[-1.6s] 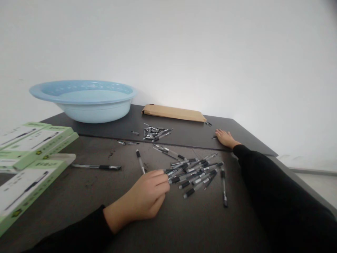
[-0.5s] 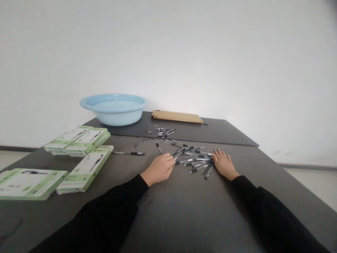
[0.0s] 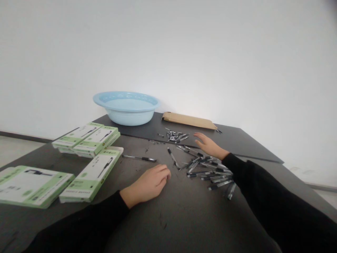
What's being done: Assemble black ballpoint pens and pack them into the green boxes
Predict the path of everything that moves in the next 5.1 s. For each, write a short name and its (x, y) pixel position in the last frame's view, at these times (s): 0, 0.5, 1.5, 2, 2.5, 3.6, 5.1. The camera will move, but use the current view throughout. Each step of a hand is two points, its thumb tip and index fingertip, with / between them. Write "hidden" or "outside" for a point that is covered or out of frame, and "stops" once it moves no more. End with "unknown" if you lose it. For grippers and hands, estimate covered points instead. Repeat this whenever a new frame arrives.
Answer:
pile of clear pen caps: (176, 136) (175, 141) (179, 163) (181, 159) (177, 160) (174, 153) (174, 153)
left hand: (165, 178)/(168, 183) (166, 179)/(168, 183) (164, 165)/(168, 167) (164, 135)/(164, 129) (167, 145)/(167, 139) (160, 156)/(160, 156) (220, 194)/(218, 193)
right hand: (196, 141)/(192, 135) (164, 130)/(164, 127) (168, 153)/(165, 148) (193, 144)/(191, 139) (193, 153)/(189, 147) (165, 171)/(168, 173) (246, 189)/(250, 201)

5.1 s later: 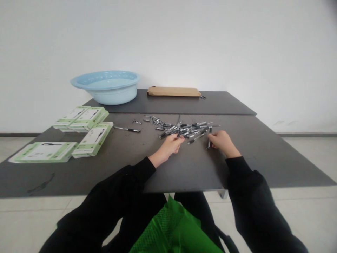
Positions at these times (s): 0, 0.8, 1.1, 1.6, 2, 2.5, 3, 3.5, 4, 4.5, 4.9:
pen barrels with black grips: (178, 137) (178, 143) (179, 142) (180, 143) (180, 143) (181, 144) (182, 146) (102, 128) (100, 128) (109, 130) (118, 132)
thin black ink refill: (209, 143) (208, 141) (209, 138) (224, 132) (225, 129) (228, 129) (198, 136) hidden hidden hidden hidden
left hand: (185, 140)/(184, 140) (184, 135)/(184, 141) (188, 143)/(187, 146) (187, 144)/(186, 152) (188, 146)/(190, 151) (188, 148)/(193, 150) (189, 152)/(187, 159) (107, 124)/(113, 123) (105, 123)/(111, 122) (114, 126)/(121, 127) (124, 129)/(130, 130)
right hand: (211, 137)/(212, 143) (205, 134)/(212, 141) (212, 142)/(214, 144) (219, 135)/(214, 129) (215, 123)/(206, 133) (218, 121)/(212, 136) (190, 136)/(191, 142) (168, 123)/(167, 124) (159, 116)/(157, 117) (178, 124)/(173, 127) (170, 134)/(168, 136)

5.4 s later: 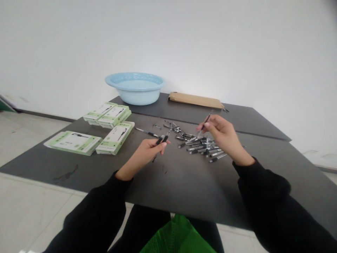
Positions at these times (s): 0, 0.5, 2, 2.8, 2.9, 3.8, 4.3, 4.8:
pen barrels with black grips: (160, 145) (180, 151) (176, 151) (166, 146) (163, 144) (154, 141) stops
thin black ink refill: (204, 124) (212, 128) hidden hidden hidden hidden hidden hidden
left hand: (167, 144)/(166, 150) (186, 154)/(180, 165) (184, 153)/(182, 160) (173, 146)/(173, 149) (170, 144)/(169, 150) (159, 141)/(157, 152) stops
right hand: (205, 123)/(204, 124) (209, 132)/(207, 131) (246, 137)/(246, 130) (240, 159)/(244, 150) (236, 157)/(242, 147) (193, 131)/(187, 130) (179, 131)/(177, 130) (178, 131)/(176, 133)

